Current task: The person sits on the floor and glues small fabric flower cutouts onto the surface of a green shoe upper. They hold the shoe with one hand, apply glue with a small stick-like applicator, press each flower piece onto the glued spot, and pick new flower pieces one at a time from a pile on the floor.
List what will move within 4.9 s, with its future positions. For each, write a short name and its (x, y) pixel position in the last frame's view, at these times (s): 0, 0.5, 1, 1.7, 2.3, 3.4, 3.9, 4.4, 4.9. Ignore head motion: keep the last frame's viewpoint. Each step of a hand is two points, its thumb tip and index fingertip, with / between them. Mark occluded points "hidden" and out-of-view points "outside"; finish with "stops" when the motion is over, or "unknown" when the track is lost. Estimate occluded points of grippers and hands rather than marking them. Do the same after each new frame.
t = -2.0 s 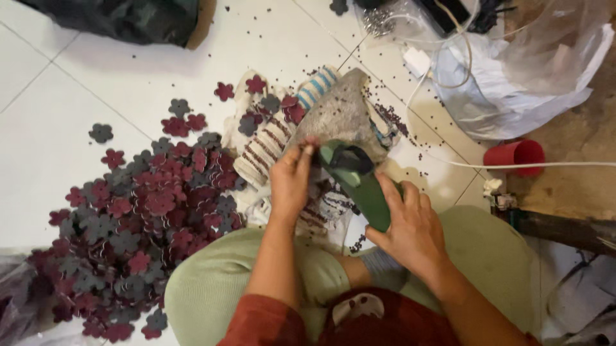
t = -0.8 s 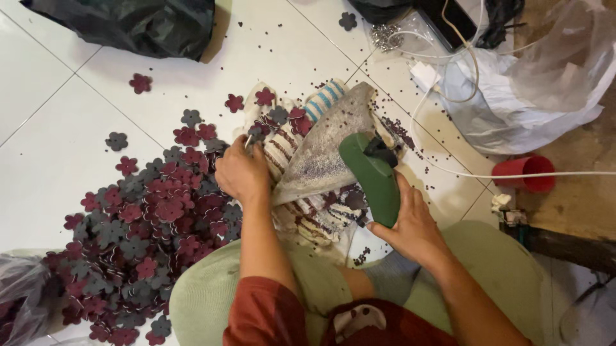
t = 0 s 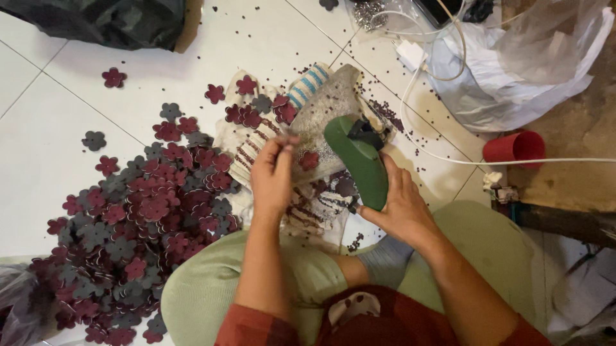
green shoe last: (357, 161) (356, 161) (356, 160) (502, 200) (533, 225) (378, 166) (372, 169) (370, 170) (366, 172)
thin metal punch tool: (288, 140) (286, 144) (295, 151) (317, 152) (325, 152) (322, 142) (297, 140) (222, 136) (254, 119)
maroon flower cutout: (250, 117) (250, 117) (250, 117) (250, 117) (250, 117) (250, 117) (250, 117) (250, 117) (270, 129)
left hand: (296, 146)/(299, 145) (294, 146)/(297, 137) (300, 152)/(305, 145) (315, 160)/(315, 154) (323, 160)/(328, 148) (323, 155)/(322, 143) (294, 149)/(292, 136) (230, 140)/(216, 132) (255, 121)/(243, 104)
right hand: (362, 211)/(388, 154) (361, 212)/(386, 154) (362, 213)/(387, 154) (366, 239)/(397, 182) (415, 259)/(454, 172) (379, 223)/(413, 158) (375, 221)/(406, 162) (370, 219)/(399, 163) (367, 220)/(397, 164)

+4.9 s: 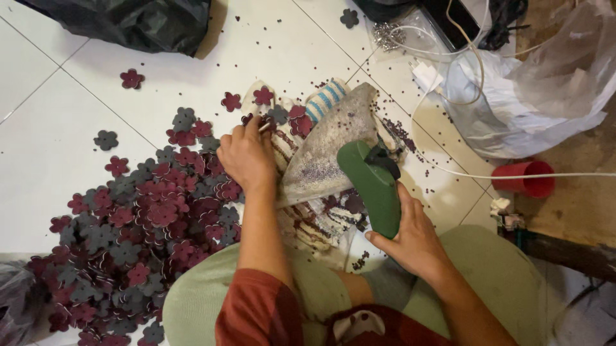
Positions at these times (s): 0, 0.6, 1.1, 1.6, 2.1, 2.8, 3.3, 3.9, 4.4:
green shoe last: (372, 186) (368, 186) (364, 184) (362, 183) (361, 183) (369, 176) (350, 175) (377, 167) (546, 225)
thin metal punch tool: (264, 127) (282, 141) (283, 138) (294, 150) (300, 150) (323, 160) (330, 160) (337, 160) (340, 159)
maroon flower cutout: (282, 139) (298, 150) (319, 169) (319, 169) (319, 169) hidden hidden hidden hidden
left hand: (264, 129)/(254, 111) (297, 145)/(280, 135) (291, 139)/(293, 135) (308, 152)/(309, 146) (310, 152)/(311, 145) (320, 166)/(323, 156) (323, 171)/(326, 170) (336, 160)/(338, 152) (338, 163)/(341, 153)
right hand: (369, 235)/(403, 181) (367, 236)/(398, 183) (363, 235)/(394, 178) (362, 235)/(392, 180) (361, 235)/(392, 178) (370, 234)/(403, 178) (359, 234)/(393, 177) (377, 227)/(399, 175) (393, 239)/(415, 193)

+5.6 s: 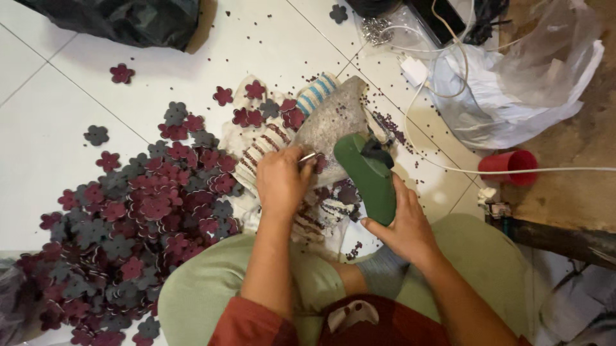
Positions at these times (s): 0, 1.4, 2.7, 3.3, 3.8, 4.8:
green shoe last: (368, 177) (358, 178) (375, 195) (374, 195) (375, 195) (388, 196)
thin metal punch tool: (308, 158) (282, 146) (309, 159) (302, 156) (322, 176) hidden
maroon flower cutout: (319, 164) (108, 113) stops
left hand: (314, 160)/(305, 156) (290, 149)/(282, 152) (314, 168)/(317, 161) (311, 164)/(312, 161) (320, 184)/(327, 172) (331, 184)/(328, 187)
right hand: (364, 221)/(396, 170) (356, 223)/(387, 171) (362, 234)/(395, 187) (360, 234)/(394, 185) (355, 245)/(396, 190) (398, 252)/(411, 210)

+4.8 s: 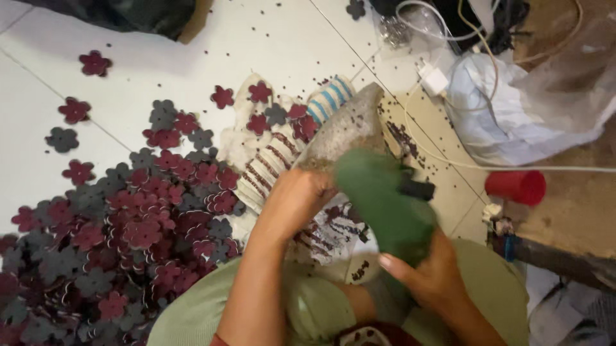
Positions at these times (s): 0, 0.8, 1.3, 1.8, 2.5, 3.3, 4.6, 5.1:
green shoe last: (387, 204) (537, 288) (393, 204) (379, 208) (377, 203) (380, 172) (384, 168) (376, 171)
thin metal punch tool: hidden (349, 184) (341, 180) (328, 175) (320, 171) (208, 147) (300, 152) (298, 154)
maroon and gray flower cutout: hidden hidden hidden hidden (330, 183) hidden (191, 132) (191, 132)
maroon flower cutout: (258, 124) (258, 124) (258, 124) (258, 124) (258, 124) (258, 124) (325, 183) (319, 183)
left hand: (329, 191)/(326, 194) (340, 190)/(348, 181) (334, 187)/(337, 177) (323, 186)/(332, 172) (323, 181)/(322, 169) (195, 135)/(204, 123) (308, 158)/(310, 153) (309, 166)/(311, 163)
right hand: (396, 264)/(410, 220) (487, 293)/(504, 229) (392, 256)/(420, 209) (379, 252)/(408, 202) (376, 245)/(404, 198) (375, 194)/(431, 147) (330, 187)/(328, 167) (391, 226)/(395, 209)

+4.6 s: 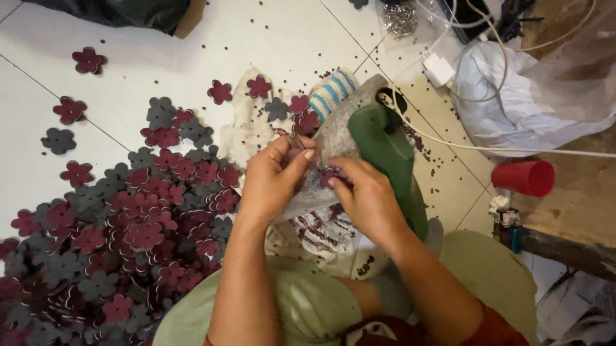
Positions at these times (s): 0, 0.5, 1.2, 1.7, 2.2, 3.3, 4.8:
thin metal punch tool: (302, 147) (300, 149) (267, 133) (255, 129) (263, 131) (303, 149) (315, 154)
maroon flower cutout: (328, 178) (321, 178) (321, 178) (333, 194) (331, 198) (324, 176) (326, 177)
left hand: (310, 153)/(312, 148) (311, 161)/(313, 158) (277, 134)/(279, 130) (261, 128)/(262, 121) (265, 134)/(266, 127) (311, 158)/(316, 147) (320, 167)/(321, 158)
right hand: (333, 182)/(331, 161) (395, 220)/(400, 203) (336, 200)/(343, 175) (320, 211)/(326, 204) (324, 204)/(333, 196) (326, 221)/(331, 182) (384, 214)/(414, 184)

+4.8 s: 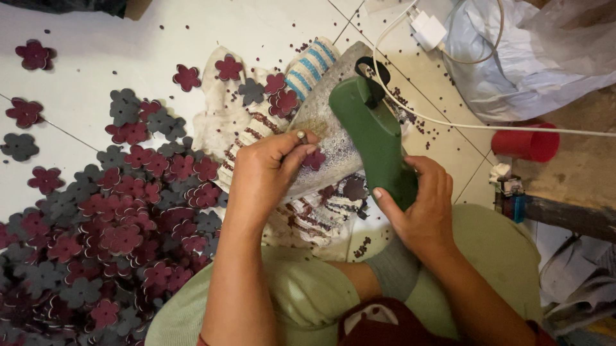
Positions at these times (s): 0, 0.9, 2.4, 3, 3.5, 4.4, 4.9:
green shoe last: (373, 140) (371, 137) (556, 201) (475, 159) (371, 164) (365, 121) (371, 128)
thin metal punch tool: (302, 136) (317, 147) (337, 152) (338, 152) (327, 148) (310, 142) (307, 140)
maroon flower cutout: (314, 159) (314, 159) (314, 159) (314, 159) (314, 159) (314, 159) (331, 163)
left hand: (308, 149)/(309, 140) (313, 159)/(321, 142) (323, 161)/(330, 147) (330, 160)/(334, 147) (320, 162)/(316, 162) (311, 156)/(315, 147) (312, 150)/(317, 148)
right hand: (380, 192)/(410, 159) (364, 196)/(409, 144) (448, 285)/(479, 189) (416, 257)/(444, 195) (381, 246)/(408, 182) (366, 176)/(405, 124) (345, 167)/(350, 154)

